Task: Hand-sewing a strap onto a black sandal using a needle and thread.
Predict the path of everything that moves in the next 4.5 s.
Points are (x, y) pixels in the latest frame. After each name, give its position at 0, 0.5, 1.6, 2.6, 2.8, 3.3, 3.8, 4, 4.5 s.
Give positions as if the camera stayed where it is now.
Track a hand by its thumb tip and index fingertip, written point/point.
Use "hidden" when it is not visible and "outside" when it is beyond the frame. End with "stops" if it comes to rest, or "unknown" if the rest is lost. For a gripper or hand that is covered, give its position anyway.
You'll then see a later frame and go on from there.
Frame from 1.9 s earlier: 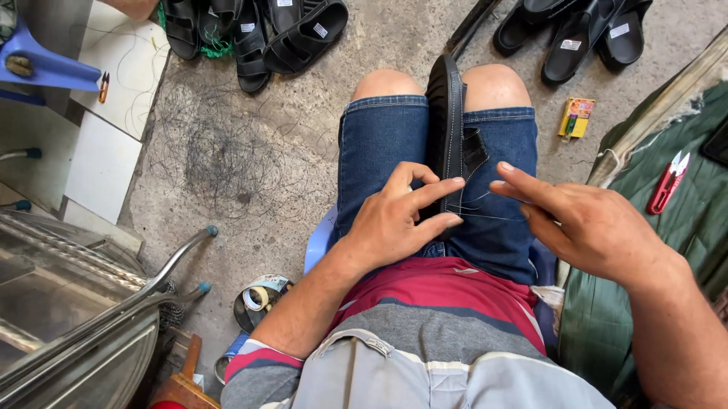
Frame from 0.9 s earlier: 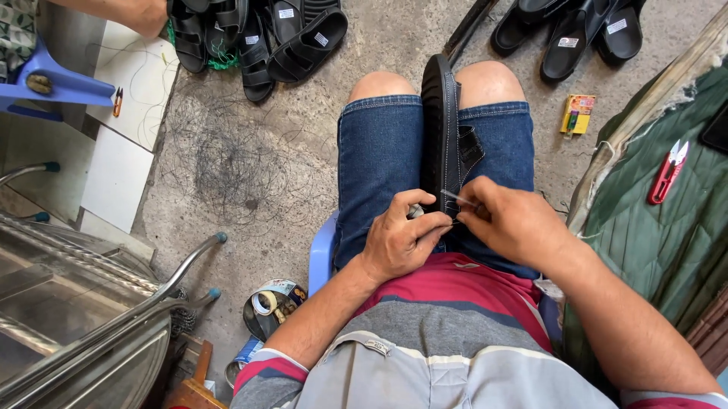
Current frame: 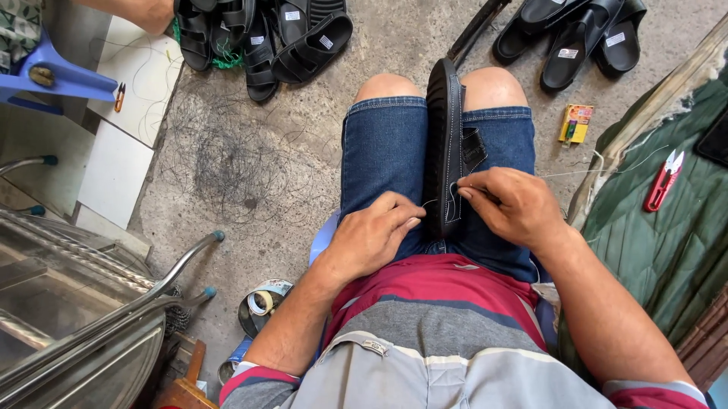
sewing awl needle: (472, 190) (474, 189) (455, 198) (457, 201) (455, 199) (452, 196) (447, 194) (450, 194) (445, 189)
left hand: (415, 222)/(424, 214) (434, 229)/(431, 176) (441, 222)/(437, 162) (442, 222)/(440, 164) (444, 222)/(442, 164) (450, 222)/(445, 158) (441, 220)/(433, 164) (408, 222)/(409, 212) (435, 228)/(440, 220)
right hand: (463, 190)/(461, 181) (460, 188)/(459, 178) (485, 203)/(453, 191) (490, 204)/(455, 192) (479, 212)/(456, 193) (472, 201)/(459, 194) stops

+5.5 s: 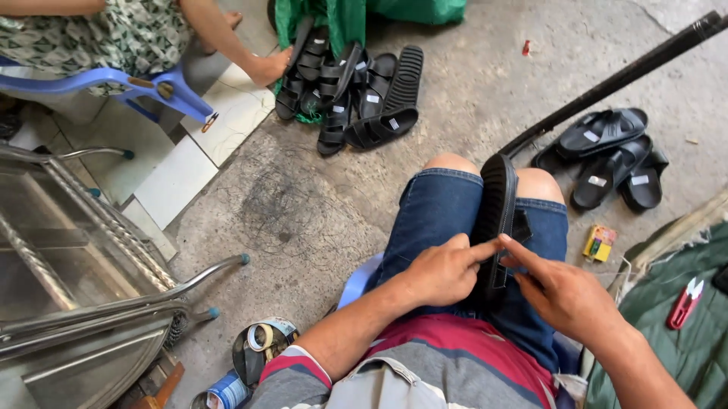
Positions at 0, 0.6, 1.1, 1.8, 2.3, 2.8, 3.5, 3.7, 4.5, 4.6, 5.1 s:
black sandal with white stitching: (497, 222) (500, 214) (501, 206) (501, 212) (498, 218) (497, 219) (497, 220) (496, 225) (497, 220) stops
thin white thread: hidden (521, 246) hidden hidden (495, 271) (496, 281) (498, 272) (494, 272) (489, 270) (490, 272) (458, 250)
left hand: (476, 266)/(505, 238) (504, 275)/(507, 260) (503, 269)/(510, 259) (491, 278)/(497, 272) (485, 288)/(493, 280) (484, 287)/(491, 279) (460, 278)/(467, 257) (458, 277)/(461, 272) (463, 260)/(486, 240) (459, 260)/(487, 240) (433, 234)/(431, 216)
right hand: (522, 282)/(506, 236) (559, 289)/(539, 242) (522, 251)/(522, 224) (518, 279)/(509, 258) (508, 281)/(518, 262) (503, 280)/(510, 263) (527, 275)/(525, 254) (512, 259)/(511, 251) (504, 256)/(506, 249) (505, 257)/(507, 250) (530, 278)/(506, 257)

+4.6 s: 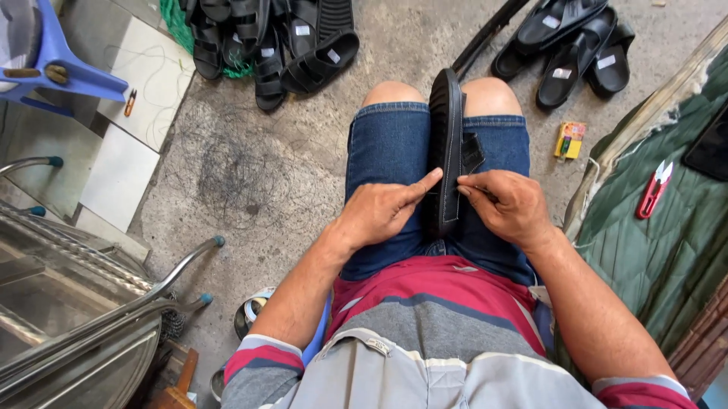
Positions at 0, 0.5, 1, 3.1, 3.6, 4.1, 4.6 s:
black sandal with white stitching: (447, 152) (446, 148) (446, 142) (453, 146) (449, 157) (445, 168) (460, 156)
sewing awl needle: (474, 187) (460, 193) (458, 192) hidden hidden hidden hidden
thin white thread: (450, 204) (411, 190) (361, 202) hidden hidden hidden (413, 225)
left hand: (414, 201)/(439, 174) (378, 181)/(372, 162) (442, 217)/(434, 192) (435, 232)/(450, 196) unknown
right hand: (462, 186)/(462, 178) (489, 204)/(460, 188) (488, 196)/(454, 184) (475, 177)/(472, 175) unknown

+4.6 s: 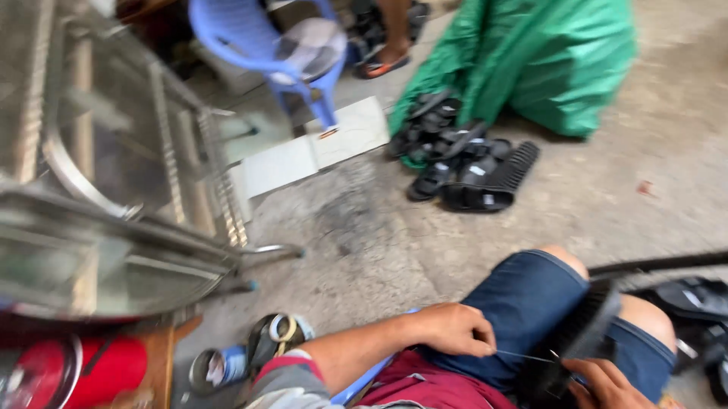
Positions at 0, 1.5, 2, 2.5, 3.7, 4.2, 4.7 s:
black sandal with white stitching: (578, 339) (593, 334) (585, 330) (581, 330) (576, 330) (578, 332) (583, 332)
sewing awl needle: hidden outside (608, 386) (562, 376) (590, 371) (588, 370) (580, 367)
thin white thread: (526, 357) (604, 382) (577, 366) (556, 384) (568, 361) (556, 368) (543, 338)
left hand: (487, 350)/(493, 352) (569, 359)/(588, 341) (570, 358)/(576, 355) (549, 378)/(558, 375) (539, 334)/(548, 350) (533, 348)/(551, 341) (491, 272)/(486, 268)
right hand: (574, 379)/(568, 358) outside/(639, 369) (589, 370)/(579, 367) (564, 394)/(571, 392) (577, 362)/(580, 354) (573, 362)/(577, 355) outside

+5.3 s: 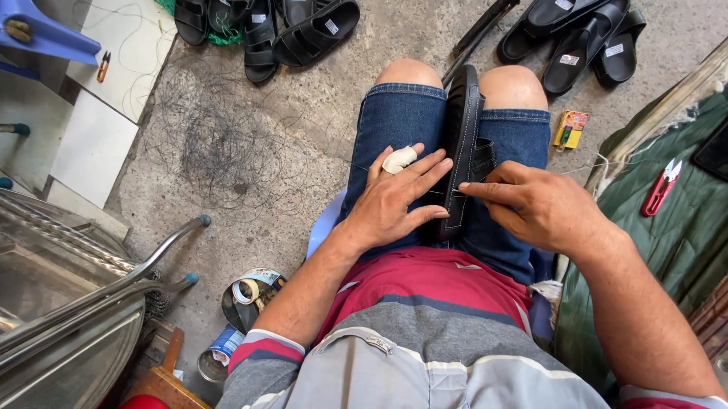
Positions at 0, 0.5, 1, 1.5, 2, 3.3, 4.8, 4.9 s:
thin white thread: (441, 193) (441, 193) (440, 200) (438, 207) (436, 215) hidden (456, 202) (460, 205)
left hand: (443, 214)/(447, 164) (444, 214)/(447, 160) (449, 214)/(454, 162) (469, 214)/(467, 156) (420, 229)/(427, 227) (471, 211)/(476, 189) (442, 217)/(447, 209) (435, 210)/(442, 195)
right hand: (490, 205)/(462, 186) (490, 205)/(463, 188) (481, 202)/(463, 187) (483, 191)/(474, 185) (487, 201)/(474, 184) (529, 219)/(500, 182) unknown

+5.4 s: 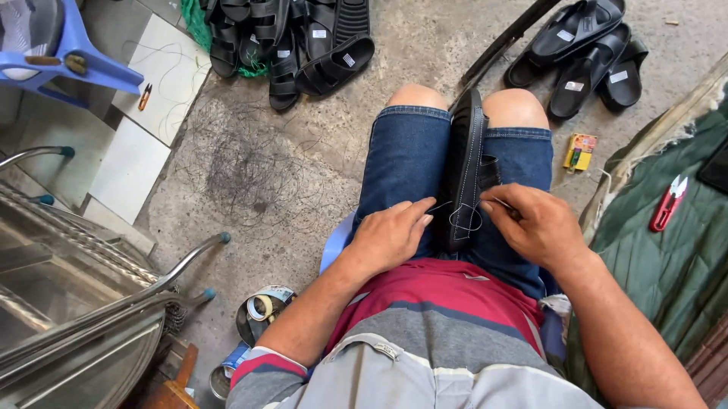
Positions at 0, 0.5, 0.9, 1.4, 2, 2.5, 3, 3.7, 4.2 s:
black sandal with white stitching: (465, 168) (463, 169) (463, 168) (465, 170) (464, 164) (464, 164) (465, 157) (463, 152) (467, 169)
sewing awl needle: (500, 203) (491, 190) (486, 198) (517, 202) (465, 201) (466, 203) (462, 199) (457, 193) (464, 195)
thin white thread: (464, 217) (454, 208) (456, 210) (426, 202) (373, 211) (373, 211) (373, 211) (373, 211) (449, 210)
left hand: (425, 218)/(435, 202) (412, 213)/(440, 195) (427, 212)/(443, 192) (356, 173)/(347, 157) (452, 225)/(444, 198) (451, 221)/(447, 199) (454, 222)/(454, 202) (459, 224)/(456, 202) (431, 215)/(439, 214)
right hand: (487, 203)/(484, 194) (475, 188)/(475, 180) (474, 195)/(471, 189) (530, 229)/(511, 198) (494, 209)/(467, 195) (494, 211)/(470, 196) (487, 212)/(467, 197) (477, 195)/(472, 191) (486, 205)/(479, 191)

